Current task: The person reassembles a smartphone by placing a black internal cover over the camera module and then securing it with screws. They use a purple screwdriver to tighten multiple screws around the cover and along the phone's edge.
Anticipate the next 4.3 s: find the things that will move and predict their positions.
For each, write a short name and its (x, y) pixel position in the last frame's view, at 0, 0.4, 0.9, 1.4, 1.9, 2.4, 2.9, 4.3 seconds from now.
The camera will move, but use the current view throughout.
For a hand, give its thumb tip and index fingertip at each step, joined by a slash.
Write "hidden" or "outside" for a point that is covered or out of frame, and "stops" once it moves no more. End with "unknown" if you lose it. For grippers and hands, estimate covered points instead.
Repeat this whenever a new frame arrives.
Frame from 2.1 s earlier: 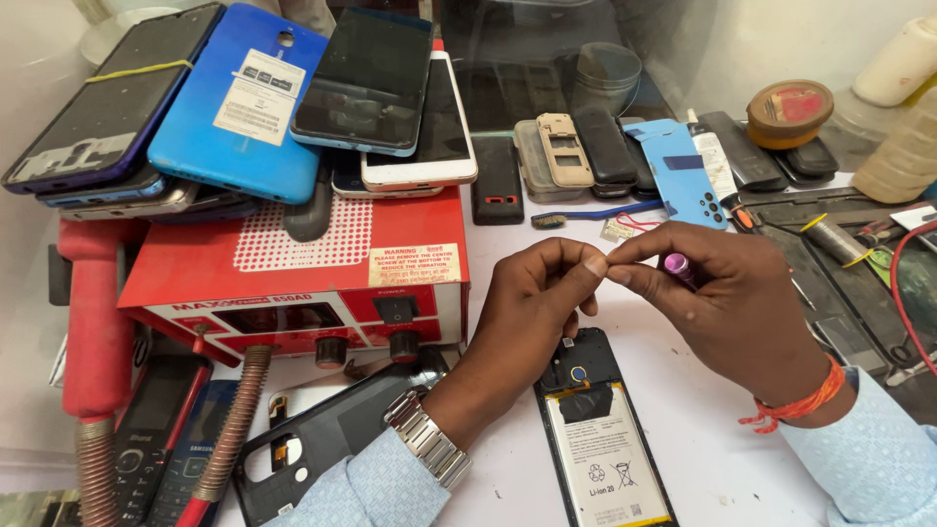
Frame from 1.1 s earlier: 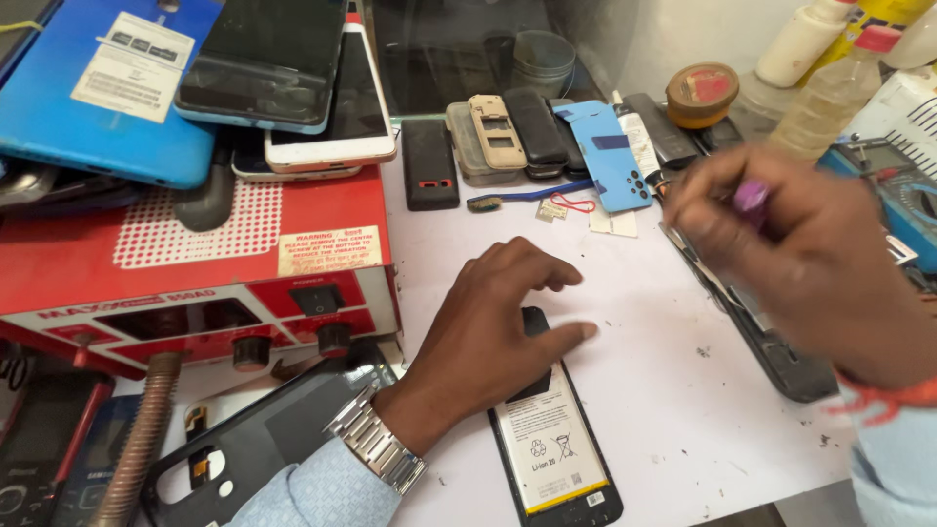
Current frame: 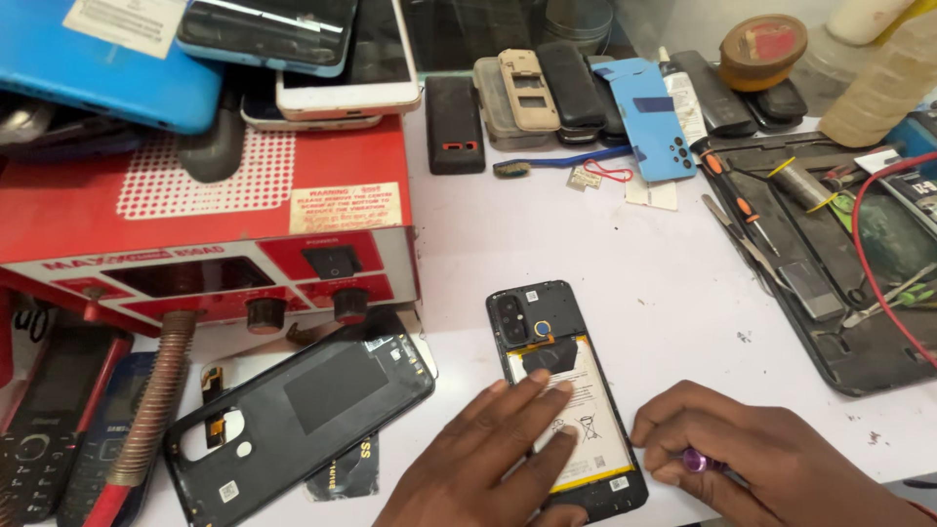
purple screwdriver: (698, 461) (706, 474) (712, 469) (704, 459) (713, 467) (703, 449) hidden (676, 403)
left hand: (587, 523)/(563, 443) (593, 526)/(571, 452) outside/(579, 454) outside/(576, 455) outside/(576, 455) (607, 525)/(579, 454) (606, 520)/(578, 452) (594, 517)/(574, 443)
right hand: (668, 478)/(658, 457) (684, 485)/(676, 469) (701, 480)/(687, 461) (692, 481)/(690, 461) (697, 476)/(686, 459) (686, 466)/(686, 455) (709, 469)/(671, 458) (649, 483)/(667, 462)

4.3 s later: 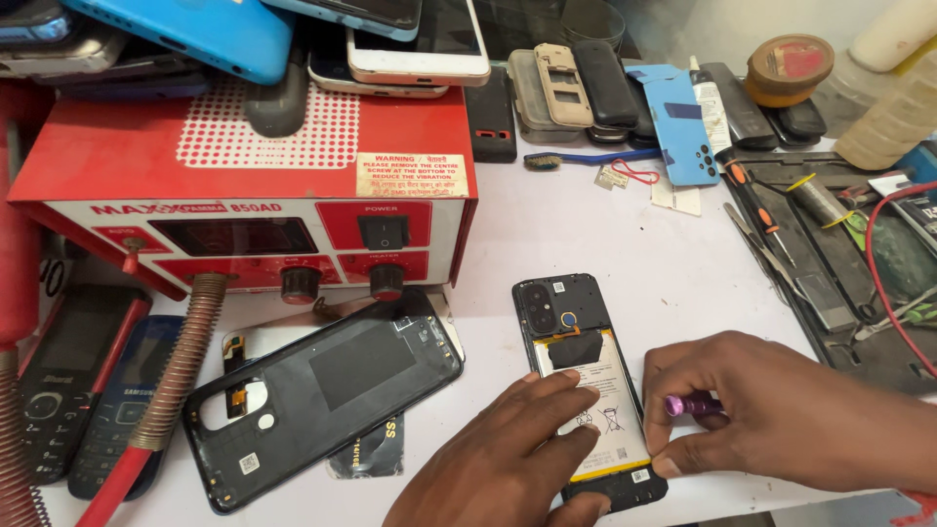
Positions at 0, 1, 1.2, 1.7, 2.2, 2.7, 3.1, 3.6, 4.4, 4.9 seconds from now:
purple screwdriver: (691, 405) (703, 397) (705, 399) (772, 469) (767, 454) (758, 466) (774, 463) (771, 514) (778, 482) (754, 483)
right hand: (661, 482)/(679, 462) (659, 471)/(666, 462) (666, 461)/(666, 452) (715, 485)/(691, 456) (703, 468)/(694, 454) (692, 477)/(668, 459) (699, 474)/(683, 440) (693, 484)/(670, 439) (702, 476)/(688, 449) (686, 487)/(683, 469)

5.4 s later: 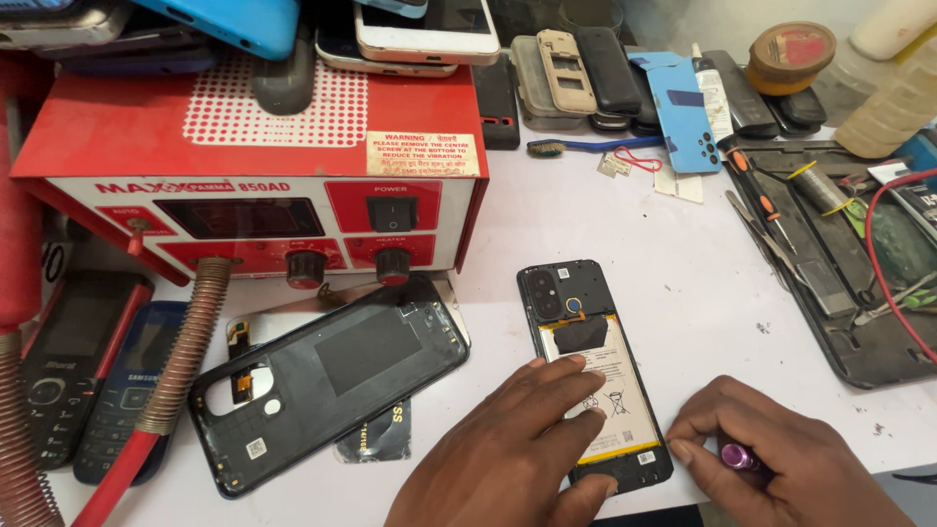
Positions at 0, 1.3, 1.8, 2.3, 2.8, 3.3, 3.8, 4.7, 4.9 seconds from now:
purple screwdriver: (741, 458) (703, 446) (695, 390) (710, 382) (866, 415) (799, 450) (794, 449) (782, 444) (775, 439)
right hand: (679, 457)/(684, 450) (694, 461)/(689, 444) (676, 450)/(702, 441) (661, 456)/(678, 442) (893, 376)/(878, 381) (831, 451)/(808, 427) (825, 452)/(799, 435) (811, 443)/(787, 432) (793, 446)/(786, 431)

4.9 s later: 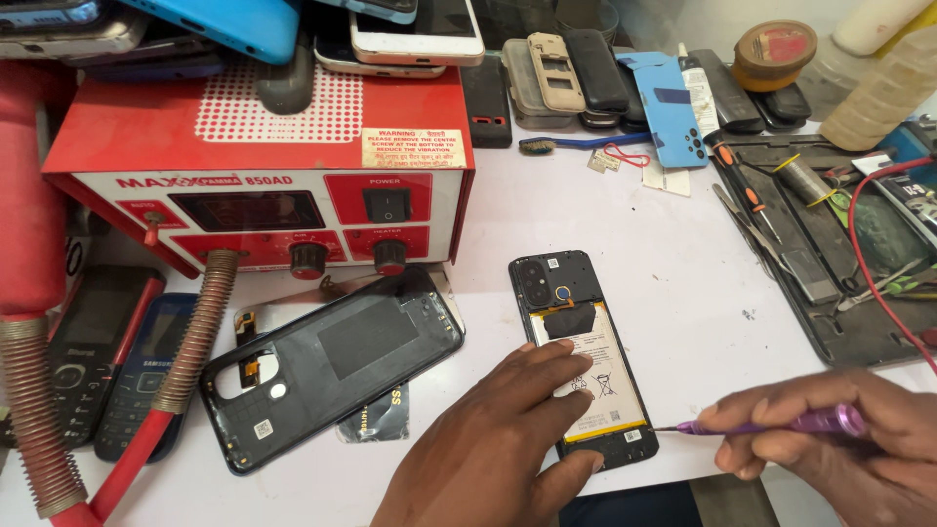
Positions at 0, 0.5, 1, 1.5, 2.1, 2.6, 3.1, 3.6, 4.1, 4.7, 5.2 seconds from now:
purple screwdriver: (761, 425) (747, 389) (737, 380) (743, 387) (736, 378) (730, 374) (730, 383) (726, 376) (722, 376) (702, 377) (699, 367)
left hand: (589, 472)/(585, 401) (588, 468)/(581, 400) (591, 465)/(580, 399) (588, 462)/(582, 398) (585, 460)/(577, 398) (584, 458)/(576, 396) (584, 460)/(572, 397) (582, 454)/(573, 396) (582, 452)/(573, 394) (698, 426)/(678, 372) (693, 415)/(674, 381)
right hand: (778, 431)/(771, 417) (737, 398)/(752, 365) (716, 397)/(721, 381) (720, 403)/(718, 387) (696, 391)/(708, 378) (713, 399)/(691, 383) (681, 405)/(700, 386) (702, 402)/(681, 386) (669, 402)/(676, 396) (657, 397)/(667, 391) (662, 407)/(677, 386)

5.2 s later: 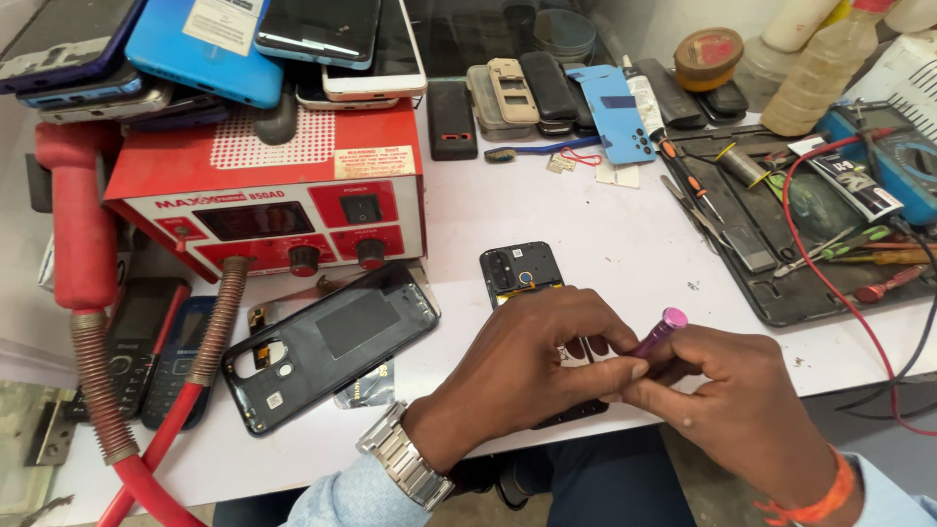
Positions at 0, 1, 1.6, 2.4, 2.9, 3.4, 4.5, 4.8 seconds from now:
purple screwdriver: (654, 340) (649, 329) (651, 340) (664, 350) (664, 338) (653, 352) (664, 357) (663, 353)
left hand: (640, 376)/(626, 351) (626, 383)/(627, 361) (625, 396)/(614, 372) (628, 401)/(622, 371) (627, 395)/(616, 372) (629, 406)/(622, 379) (617, 398)/(621, 372) (605, 375)/(627, 353)
right hand: (632, 382)/(644, 362) (632, 349)/(638, 342) (635, 357)/(642, 343) (645, 372)/(652, 354) (655, 356)/(645, 342) (629, 369)/(648, 355) (653, 369)/(638, 360) (653, 360)/(638, 352)

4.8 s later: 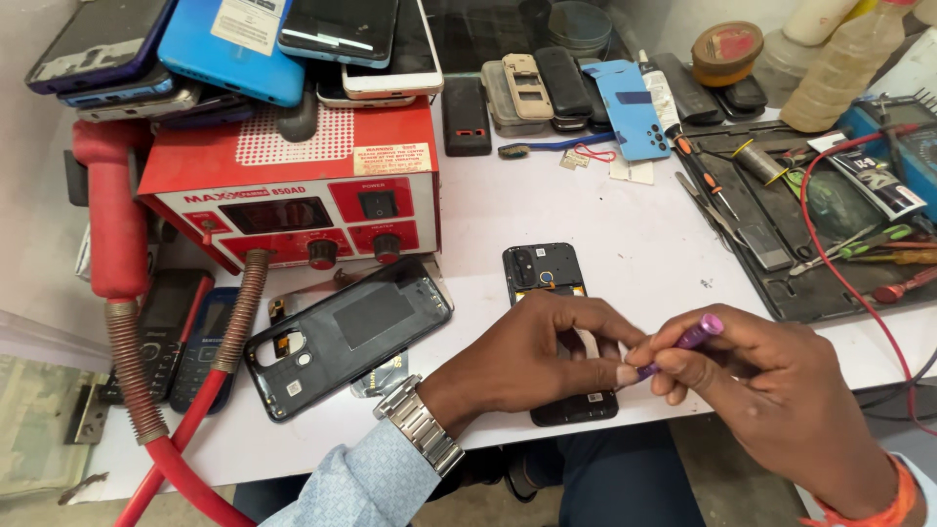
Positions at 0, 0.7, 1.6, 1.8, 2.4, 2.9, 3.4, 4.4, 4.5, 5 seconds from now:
purple screwdriver: (676, 350) (673, 351) (669, 358) (664, 347) (668, 351) (664, 349) (623, 292) (617, 282) stops
left hand: (617, 371)/(640, 350) (638, 388)/(651, 361) (645, 410)/(625, 376) (646, 400)/(642, 371) (642, 393)/(637, 373) (639, 399)/(635, 370) (630, 338)/(627, 332) (627, 322)/(625, 319) stops
right hand: (665, 357)/(650, 349) (673, 366)/(659, 340) (647, 369)/(649, 339) (670, 358)/(658, 308) (665, 361)/(638, 313) (664, 359)/(648, 324) (634, 401)/(631, 387) (659, 319)/(667, 311) (661, 312)/(667, 304) (661, 262)/(665, 250)

